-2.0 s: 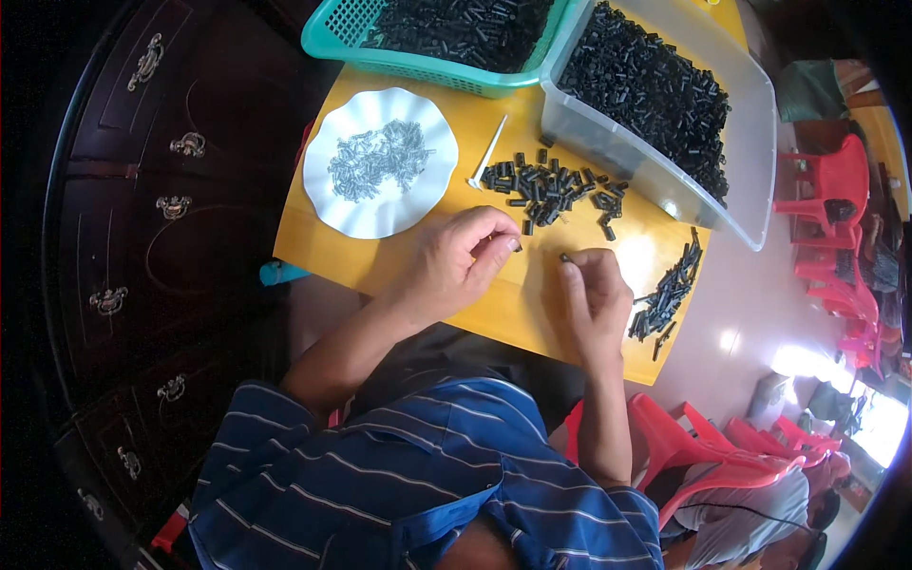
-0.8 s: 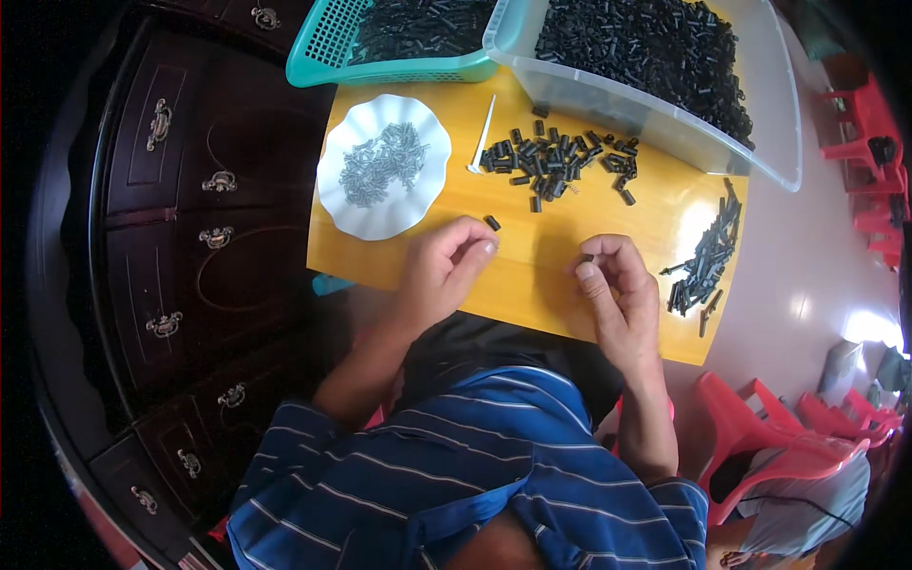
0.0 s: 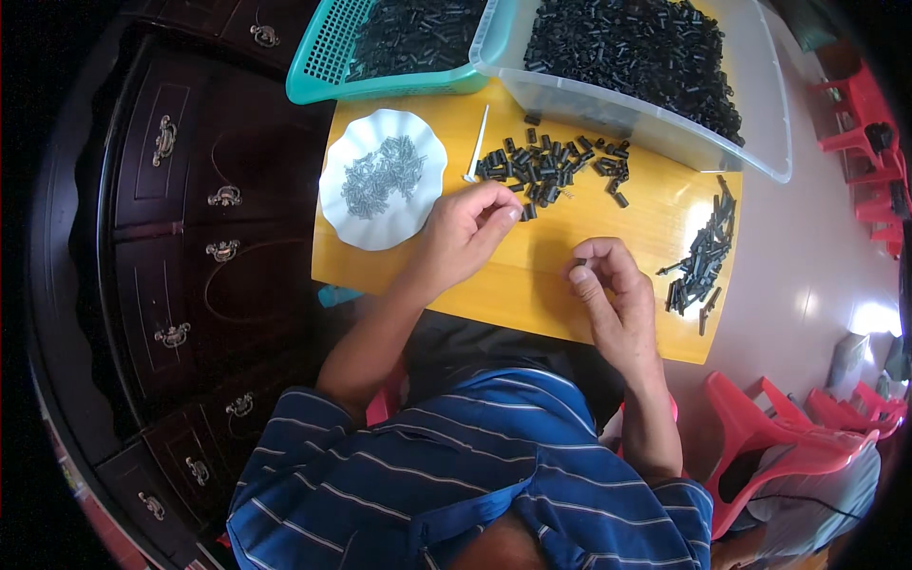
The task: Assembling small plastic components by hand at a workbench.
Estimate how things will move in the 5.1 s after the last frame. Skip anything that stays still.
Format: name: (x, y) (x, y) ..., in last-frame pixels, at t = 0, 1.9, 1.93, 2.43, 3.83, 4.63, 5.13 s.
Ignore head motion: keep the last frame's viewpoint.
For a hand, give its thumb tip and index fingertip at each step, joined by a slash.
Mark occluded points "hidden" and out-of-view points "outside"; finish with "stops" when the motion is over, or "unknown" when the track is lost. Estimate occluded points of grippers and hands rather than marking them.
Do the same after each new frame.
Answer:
black plastic sleeve: (527, 211) (553, 194) stops
thin black plastic plunger: hidden (526, 210) (526, 209) hidden (565, 267) (576, 245) (578, 250)
left hand: (513, 213)/(513, 213) (530, 215)/(534, 197) (532, 214)/(536, 197) (537, 211)/(536, 202) (559, 262)/(560, 243) (570, 247)/(580, 216) (568, 250)/(580, 233)
right hand: (577, 270)/(578, 257) (602, 260)/(592, 255) (603, 260)/(594, 254) (604, 259)/(591, 245) (582, 267)/(577, 263) (599, 255)/(588, 252) (596, 260)/(577, 250)

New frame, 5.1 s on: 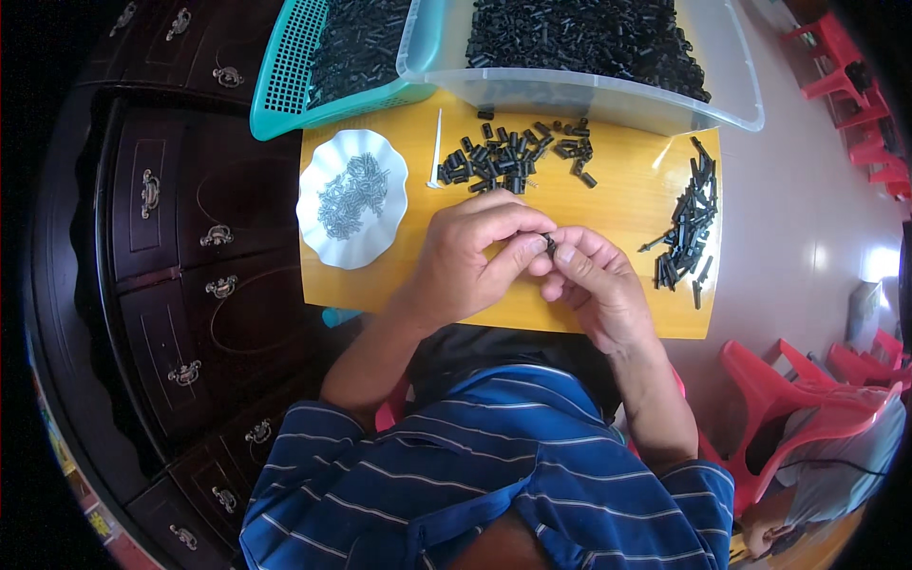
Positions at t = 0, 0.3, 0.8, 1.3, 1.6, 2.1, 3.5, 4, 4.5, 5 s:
black plastic sleeve: (551, 247) (556, 242) (553, 246) (550, 257) (534, 273) hidden hidden hidden hidden hidden
black plastic sleeve: (587, 180) (587, 180) (587, 180) (587, 180) (587, 180) (587, 180) (587, 180) (578, 208) (567, 243) (566, 249)
left hand: (535, 242)/(544, 223) (554, 261)/(562, 214) (553, 252)/(557, 224) (552, 268)/(557, 238) (524, 286)/(532, 260) (453, 169)/(455, 142) (455, 230)/(453, 223) (472, 250)/(471, 239) (534, 238)/(541, 228) (547, 241)/(552, 231)
right hand: (567, 247)/(547, 239) (571, 242)/(548, 235) (578, 239)/(554, 237) (563, 247)/(542, 252) (545, 267)/(528, 282) (528, 279)/(525, 279) (607, 204)/(615, 192) (602, 187)/(608, 179) (577, 247)/(572, 237) (576, 254)/(565, 227)

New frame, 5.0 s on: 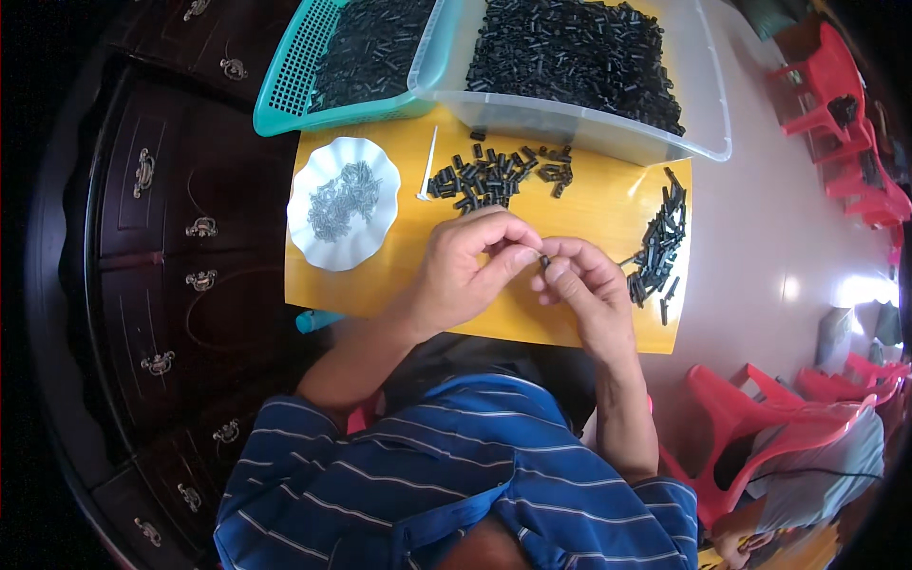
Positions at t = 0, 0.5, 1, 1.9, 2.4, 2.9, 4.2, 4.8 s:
black plastic sleeve: (544, 262) (554, 266) (552, 262) hidden hidden hidden (566, 247) hidden
left hand: (527, 254)/(532, 245) (533, 259)/(533, 252) (537, 260)/(541, 253) (532, 185)/(525, 174) (531, 180)/(525, 177) (531, 181)/(525, 179) (510, 242)/(519, 229) (539, 216)/(542, 201)
right hand: (553, 267)/(543, 243) (567, 256)/(559, 255) (564, 258)/(558, 256) unknown

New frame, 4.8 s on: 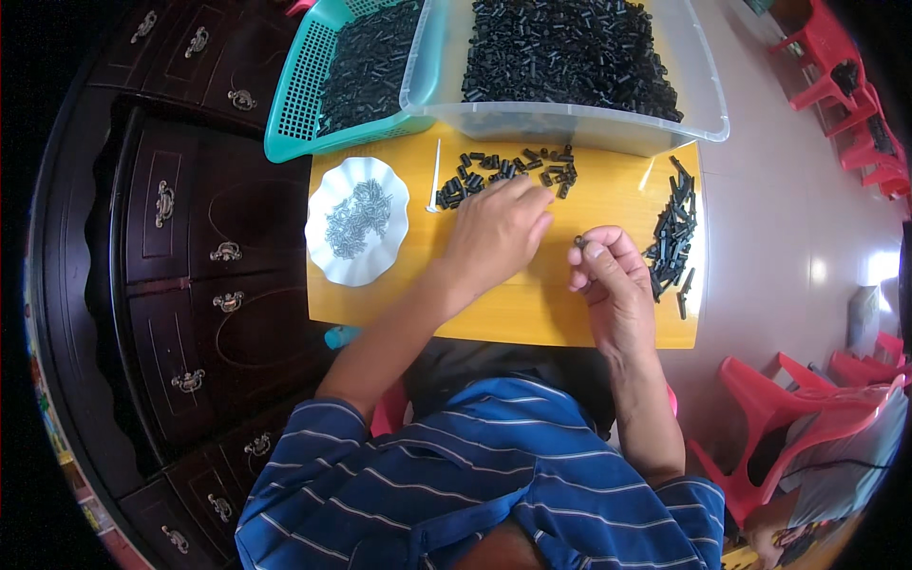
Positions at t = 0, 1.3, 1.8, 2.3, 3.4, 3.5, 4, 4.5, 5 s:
black plastic sleeve: hidden hidden hidden (583, 244) (581, 244) (580, 244) (580, 245) (580, 245) (556, 259)
left hand: (546, 219)/(547, 203) (467, 238)/(468, 223) (499, 253)/(499, 242) (468, 237)/(469, 225) (486, 217)/(488, 202) (487, 216)/(491, 201) (479, 216)/(476, 210) (479, 259)/(489, 240) (479, 273)/(482, 266)

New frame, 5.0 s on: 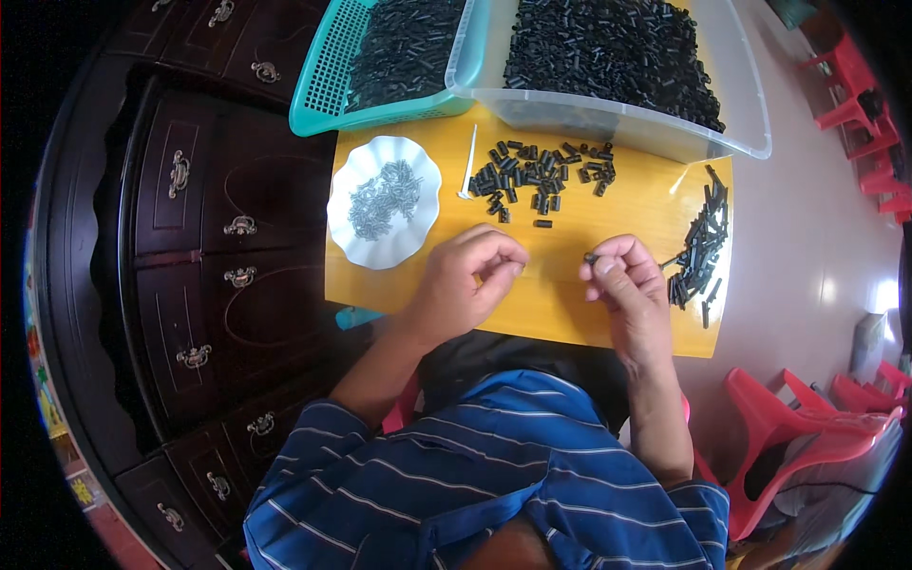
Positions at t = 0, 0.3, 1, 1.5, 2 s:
black plastic sleeve: (591, 258) (571, 268) (568, 273) hidden hidden
thin black plastic plunger: hidden (541, 269) (562, 272) hidden hidden
left hand: (511, 265)/(514, 258) (537, 271)/(538, 248) (552, 275)/(556, 260) (560, 278)/(567, 252) (551, 289)/(552, 253)
right hand: (603, 258)/(598, 253) (583, 269)/(578, 263) (575, 276)/(577, 276) (570, 282)/(563, 274) (564, 270)/(553, 270)

